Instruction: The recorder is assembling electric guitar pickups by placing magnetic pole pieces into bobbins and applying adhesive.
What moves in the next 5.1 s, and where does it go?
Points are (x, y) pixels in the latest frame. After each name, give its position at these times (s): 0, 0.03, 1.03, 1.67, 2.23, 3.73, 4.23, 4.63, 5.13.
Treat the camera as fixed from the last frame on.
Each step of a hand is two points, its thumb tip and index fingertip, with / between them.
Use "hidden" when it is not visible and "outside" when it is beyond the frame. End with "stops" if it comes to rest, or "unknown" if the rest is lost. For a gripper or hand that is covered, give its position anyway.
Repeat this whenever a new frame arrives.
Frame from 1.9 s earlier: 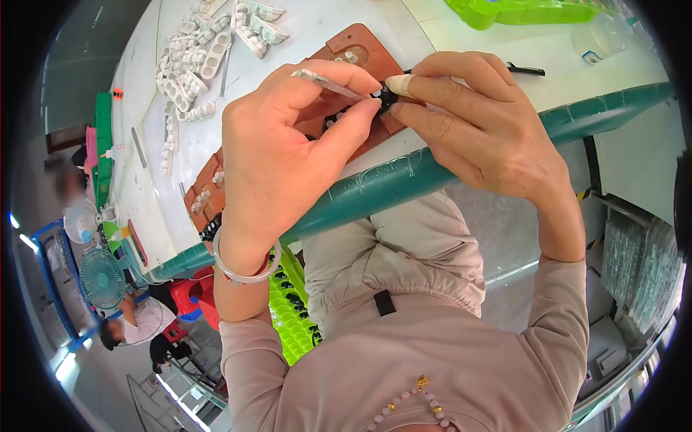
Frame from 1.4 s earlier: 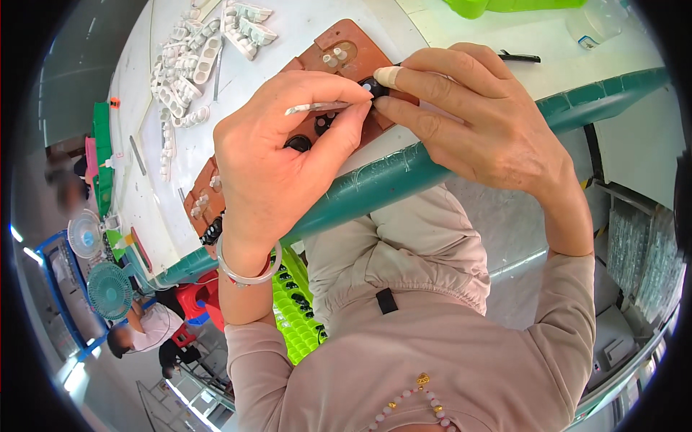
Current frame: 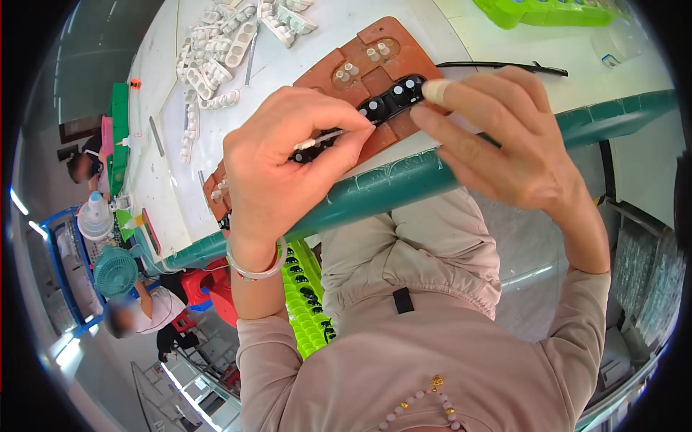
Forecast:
thin metal pick tool: (328, 137) (325, 138) (302, 157) (299, 163) (275, 181) (268, 196) (262, 206) (264, 199) (266, 202)
left hand: (352, 131)/(355, 119) (350, 134)/(353, 122) (317, 153)/(314, 142) (318, 158)/(315, 149) (298, 170)/(292, 163) (273, 190)/(267, 184) stops
right hand: (462, 138)/(429, 112) (459, 141)/(426, 116) (435, 159)/(406, 126) (389, 182)/(372, 154) (397, 179)/(364, 148) (371, 189)/(337, 165) (372, 190)/(336, 166) (362, 193)/(334, 169) (364, 195)/(334, 168)

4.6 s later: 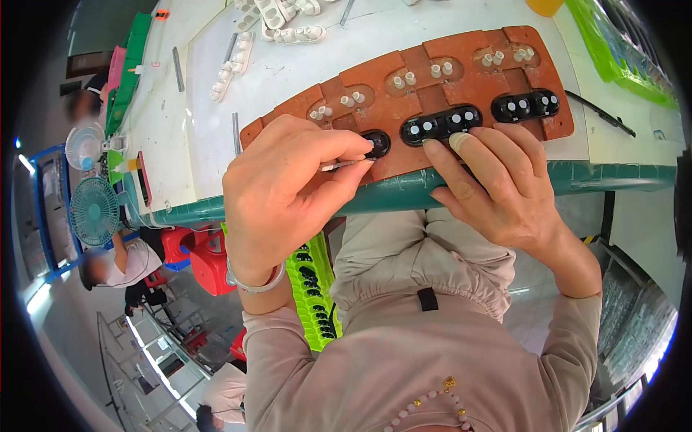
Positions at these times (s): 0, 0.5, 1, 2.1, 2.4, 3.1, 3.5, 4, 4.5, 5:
thin metal pick tool: (345, 164) (346, 168) (345, 174) (318, 178) (308, 182) (286, 190) (282, 191) (288, 187) (247, 208) (268, 195)
left hand: (350, 162)/(354, 147) (353, 162)/(357, 150) (348, 177)/(344, 171) (333, 174)/(328, 158) (331, 177)/(329, 163) (301, 187)/(285, 178) (293, 188)/(280, 170) (296, 186)/(291, 169) (259, 204)/(242, 197) (273, 196)/(262, 187)
right hand: (446, 184)/(436, 151) (449, 187)/(444, 151) (410, 198)/(397, 165) (413, 186)/(398, 158) (410, 185)/(398, 158) (386, 196)/(365, 173) (389, 195)/(374, 174) (354, 211)/(333, 184) (353, 205)/(329, 183) unknown

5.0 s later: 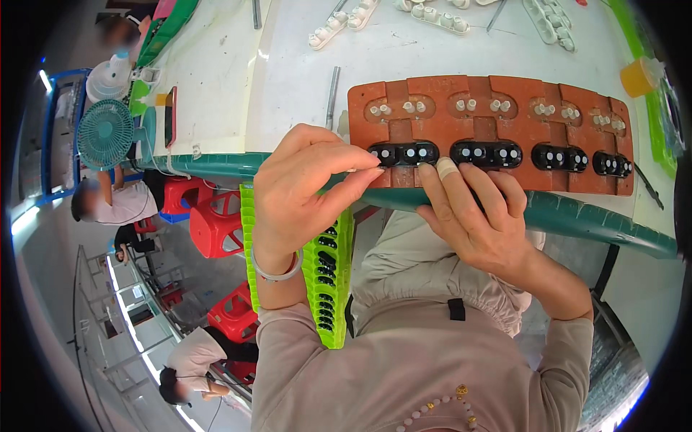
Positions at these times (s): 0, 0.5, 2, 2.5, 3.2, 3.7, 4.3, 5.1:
thin metal pick tool: (365, 168) (383, 191) hidden (235, 105) stops
squeeze bottle of amber glue: (640, 77) (640, 77) (640, 77) (640, 77) (658, 185) (544, 193) (472, 208) (469, 200)
left hand: (366, 171)/(366, 157) (372, 176)/(380, 166) (231, 111)/(227, 103) (233, 113)/(226, 107) (239, 107)/(225, 106) stops

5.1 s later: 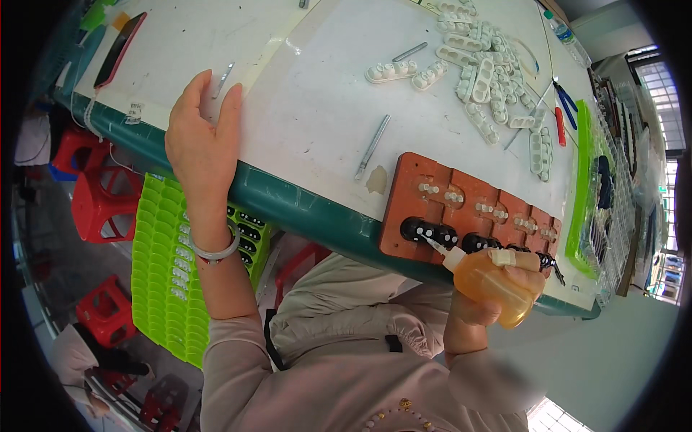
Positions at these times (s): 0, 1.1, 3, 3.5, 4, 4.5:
squeeze bottle of amber glue: (490, 285) (492, 295) (509, 302) (517, 304) (508, 305) (515, 306)
right hand: (481, 317)/(509, 268) (474, 345)/(505, 286) (508, 326)/(523, 289) (521, 322)/(527, 289) (507, 329)/(518, 290) (518, 326)/(527, 294)

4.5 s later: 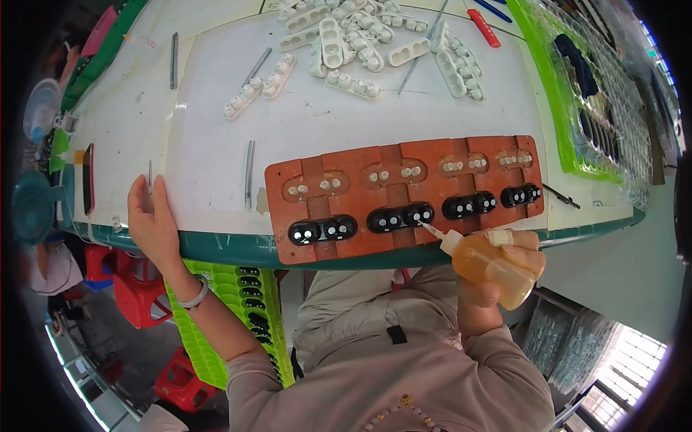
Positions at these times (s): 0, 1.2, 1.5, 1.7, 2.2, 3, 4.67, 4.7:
squeeze bottle of amber glue: (491, 269) (525, 260) (518, 257) (522, 258) (524, 258) (534, 255) (561, 242) (559, 242)
right hand: (490, 298)/(505, 248) (535, 284)/(538, 241) (499, 290)/(532, 241) (500, 292)/(531, 241) (525, 280)/(531, 243) (533, 276)/(541, 239) (588, 258)/(567, 219) (589, 262)/(567, 220)

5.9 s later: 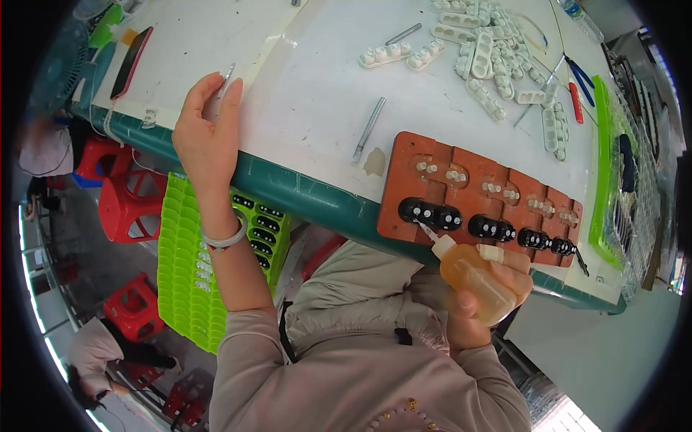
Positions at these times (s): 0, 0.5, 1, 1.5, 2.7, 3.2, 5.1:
squeeze bottle of amber glue: (476, 282) (497, 288) (521, 299) (521, 291) (550, 299) (549, 298) (569, 304)
left hand: (236, 86)/(218, 78) (233, 84)/(217, 78) (231, 85)/(217, 77) (224, 86)/(213, 79) (211, 88)/(202, 80) (214, 87)/(204, 79) unknown
right hand: (450, 312)/(493, 265) (457, 314)/(513, 276) (527, 324)/(531, 287) (514, 312)/(529, 277) (554, 310)/(559, 287) (552, 305)/(559, 284) (575, 308)/(576, 293)

